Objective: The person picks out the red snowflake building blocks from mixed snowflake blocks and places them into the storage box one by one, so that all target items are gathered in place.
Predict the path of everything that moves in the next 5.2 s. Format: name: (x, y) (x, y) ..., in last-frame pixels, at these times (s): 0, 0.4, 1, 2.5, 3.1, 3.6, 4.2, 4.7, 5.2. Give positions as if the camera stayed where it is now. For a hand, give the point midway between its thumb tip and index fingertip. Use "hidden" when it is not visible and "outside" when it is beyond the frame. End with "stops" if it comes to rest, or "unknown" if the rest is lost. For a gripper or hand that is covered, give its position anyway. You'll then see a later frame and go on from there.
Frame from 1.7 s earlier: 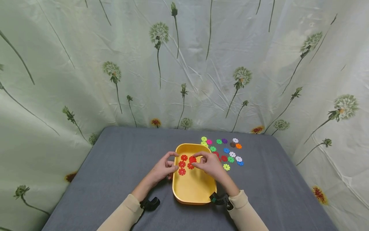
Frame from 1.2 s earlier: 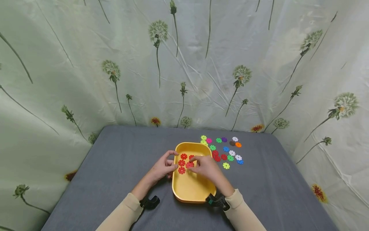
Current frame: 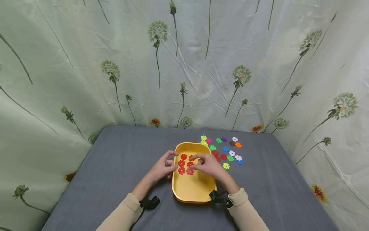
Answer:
red snowflake block: (224, 157) (224, 157) (223, 157) (218, 147) (196, 153) (182, 170) (181, 173) (181, 177) (181, 178)
right hand: (188, 165) (207, 150) (222, 154) (217, 150) (194, 156) (180, 170) (179, 176) (178, 180) (178, 179)

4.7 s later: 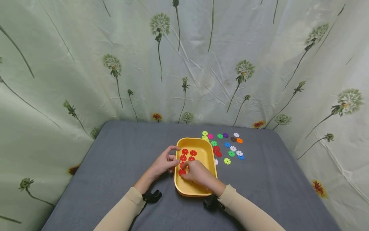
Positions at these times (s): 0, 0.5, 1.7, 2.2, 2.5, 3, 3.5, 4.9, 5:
red snowflake block: (219, 154) (219, 154) (219, 154) (218, 153) (218, 153) (220, 149) (214, 147) (191, 165) (190, 166)
right hand: (180, 175) (180, 174) (221, 142) (218, 155) (217, 156) (220, 152) (213, 150) (189, 168) (189, 168)

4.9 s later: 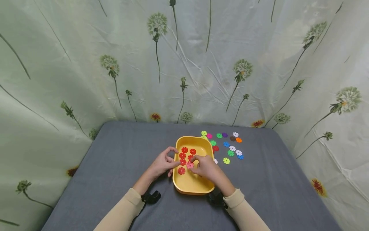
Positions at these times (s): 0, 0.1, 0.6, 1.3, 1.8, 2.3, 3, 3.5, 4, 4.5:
red snowflake block: (216, 148) (216, 148) (216, 148) (216, 148) (216, 148) (216, 149) (216, 150) (216, 150) (217, 146) (204, 150)
right hand: (188, 168) (188, 169) (189, 173) (192, 161) (216, 143) (210, 150) (208, 152) (209, 153) (214, 148) (203, 153)

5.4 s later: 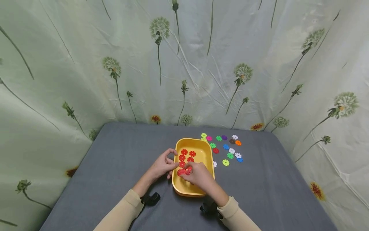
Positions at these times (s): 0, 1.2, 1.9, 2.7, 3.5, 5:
red snowflake block: (182, 172) (180, 182) stops
red snowflake block: (216, 151) (216, 151) (216, 151) (216, 151) (217, 151) (194, 162)
right hand: (180, 174) (176, 183) (191, 160) (215, 147) (214, 152) (192, 166)

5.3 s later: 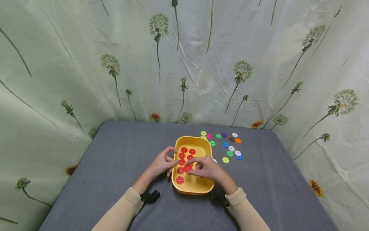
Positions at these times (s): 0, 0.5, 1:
red snowflake block: (188, 168) (188, 177) (188, 180)
right hand: (186, 172) (185, 180) (186, 182)

